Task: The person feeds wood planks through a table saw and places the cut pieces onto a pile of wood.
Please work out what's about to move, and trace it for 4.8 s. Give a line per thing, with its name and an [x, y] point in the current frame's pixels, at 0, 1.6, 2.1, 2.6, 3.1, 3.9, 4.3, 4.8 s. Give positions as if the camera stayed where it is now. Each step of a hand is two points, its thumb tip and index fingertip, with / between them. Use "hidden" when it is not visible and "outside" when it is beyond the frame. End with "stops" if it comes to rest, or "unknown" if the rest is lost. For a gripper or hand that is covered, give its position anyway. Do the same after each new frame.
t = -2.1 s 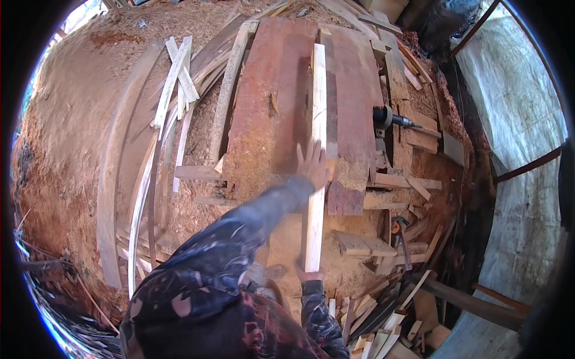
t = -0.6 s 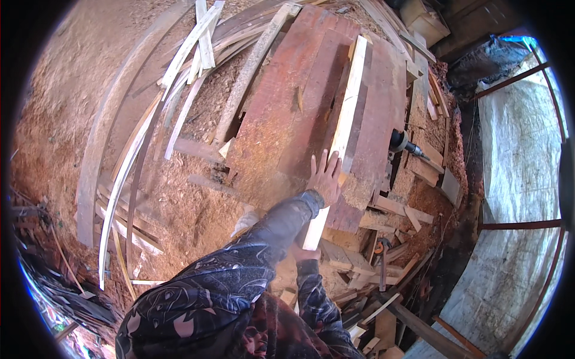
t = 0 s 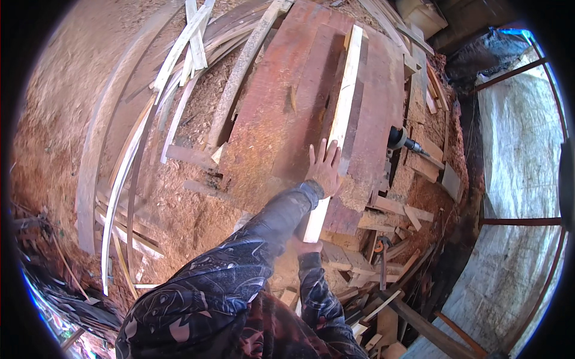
pale wooden plank: [340, 130] [342, 117] [345, 106] [345, 94] [344, 100] [345, 86] [346, 83] [348, 71]
left hand: [338, 175]/[337, 148] [311, 209]/[322, 182] [318, 188]/[328, 170] [320, 181]/[330, 162] [254, 168]/[235, 138] [251, 171]/[229, 142] stops
right hand: [299, 227]/[302, 216] [317, 210]/[327, 187] [317, 203]/[326, 182] [320, 194]/[333, 167] [326, 187]/[340, 159] [333, 166]/[346, 134] [335, 157]/[348, 126] [339, 147]/[351, 117]

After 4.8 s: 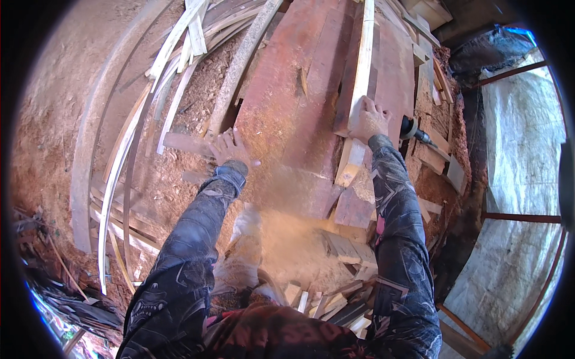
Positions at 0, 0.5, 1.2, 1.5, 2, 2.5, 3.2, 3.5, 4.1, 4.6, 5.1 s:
pale wooden plank: [364, 56] [363, 48] [365, 41] [366, 35] [366, 21] [368, 13] outside outside [279, 324] [413, 334] [317, 297]
right hand: [353, 135]/[365, 103] [349, 125]/[366, 96] [357, 116]/[368, 84] [358, 111]/[369, 80] [360, 90]/[372, 61] [369, 55]/[372, 41] outside [443, 32]/[443, 30] outside outside/[379, 358] outside

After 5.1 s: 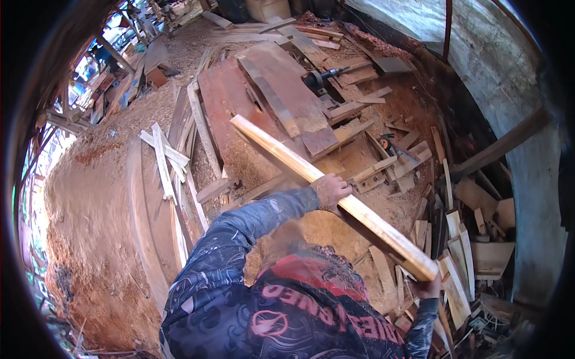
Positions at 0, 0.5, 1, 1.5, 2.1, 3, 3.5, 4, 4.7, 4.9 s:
pale wooden plank: [334, 196] [316, 195] [308, 191] [307, 186] [303, 183] [290, 155] [289, 142] [283, 128] [272, 115] [268, 109]
left hand: [343, 211]/[343, 193] [319, 215]/[325, 196] [302, 174]/[295, 179] [302, 168]/[297, 172] [292, 161]/[290, 165] [314, 192]/[307, 173] [322, 203]/[318, 184] [324, 192]/[313, 173] [311, 180]/[303, 155] [308, 179]/[301, 151]
right hand: [436, 263]/[423, 258] [374, 281]/[367, 281] [368, 274]/[359, 273] [365, 271]/[358, 269] [358, 263]/[350, 260] [337, 233]/[329, 231] [335, 216]/[325, 215] [333, 193]/[320, 197] [327, 175]/[330, 173] [320, 180]/[313, 158]

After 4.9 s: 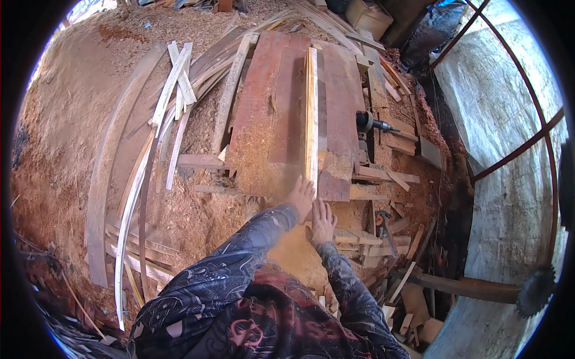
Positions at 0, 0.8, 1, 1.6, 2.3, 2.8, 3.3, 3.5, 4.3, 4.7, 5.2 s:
pale wooden plank: [312, 126] [311, 104] [312, 100] [309, 94] [308, 81] [309, 74] [308, 68] [309, 64] [310, 42] [301, 36] [304, 36]
thin yellowish wood offcut strip: hidden hidden hidden hidden hidden hidden hidden hidden [306, 68] [306, 68] [277, 66]
left hand: [301, 220]/[313, 189] [306, 182]/[314, 164] [307, 176]/[314, 157] [248, 181]/[230, 158] unknown
right hand: [310, 226]/[319, 204] [309, 196]/[314, 178] [312, 185]/[314, 176] [313, 165]/[317, 146] [307, 149]/[316, 131] [306, 139]/[318, 116] [308, 128]/[317, 110] [308, 123]/[317, 107] [318, 75]/[317, 62] [300, 57]/[303, 51] [292, 53]/[301, 51]

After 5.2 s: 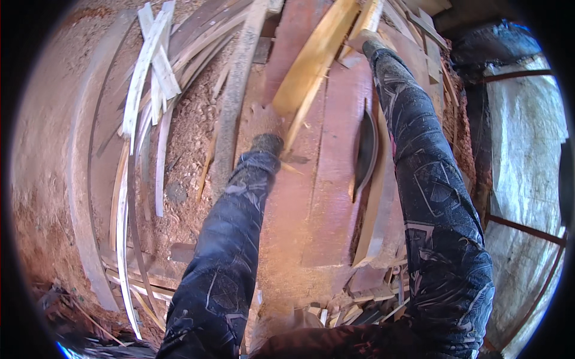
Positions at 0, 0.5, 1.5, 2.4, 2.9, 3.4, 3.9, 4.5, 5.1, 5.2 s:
pale wooden plank: [370, 16] [328, 30] [262, 156] [278, 171] [225, 270] [237, 275] [244, 315] [265, 342] [346, 335] [354, 332]
thin yellowish wood offcut strip: [314, 58] [317, 33] [137, 127] [155, 62] stops
left hand: [285, 121]/[264, 109] [290, 136]/[263, 114] [128, 262]/[126, 254] [154, 198]/[158, 191] [227, 316]/[229, 305] outside outside outside [361, 357]/[361, 353] [355, 339]/[353, 335]
right hand: [344, 42]/[358, 38] [291, 62]/[292, 59] [271, 322]/[282, 308] [258, 338]/[271, 328] outside outside outside outside outside outside/[357, 358]

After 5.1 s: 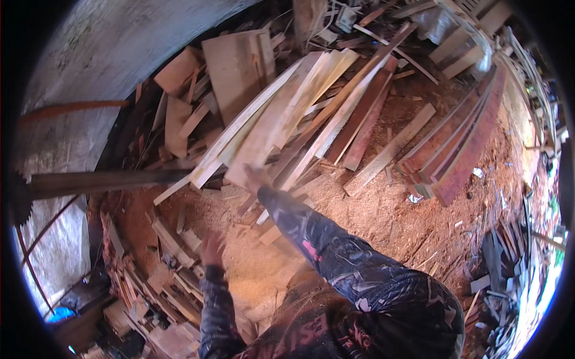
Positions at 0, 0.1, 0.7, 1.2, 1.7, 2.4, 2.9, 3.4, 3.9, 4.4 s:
pale wooden plank: [274, 117] [260, 115] stops
left hand: [213, 239]/[215, 234] [212, 286]/[213, 284] [325, 295]/[322, 294] [297, 307]/[297, 305] [258, 280]/[258, 277] [245, 288]/[245, 281] [247, 287]/[246, 280] [253, 283]/[254, 278] [267, 281]/[266, 276] [262, 280]/[260, 275]
right hand: [245, 168]/[253, 178] [229, 189]/[232, 193] [412, 223]/[413, 225] [365, 213]/[371, 216] [343, 256]/[354, 257] [308, 281]/[326, 284] [306, 281]/[327, 281] [323, 271]/[342, 270] [323, 260]/[341, 262] [324, 258]/[343, 258]

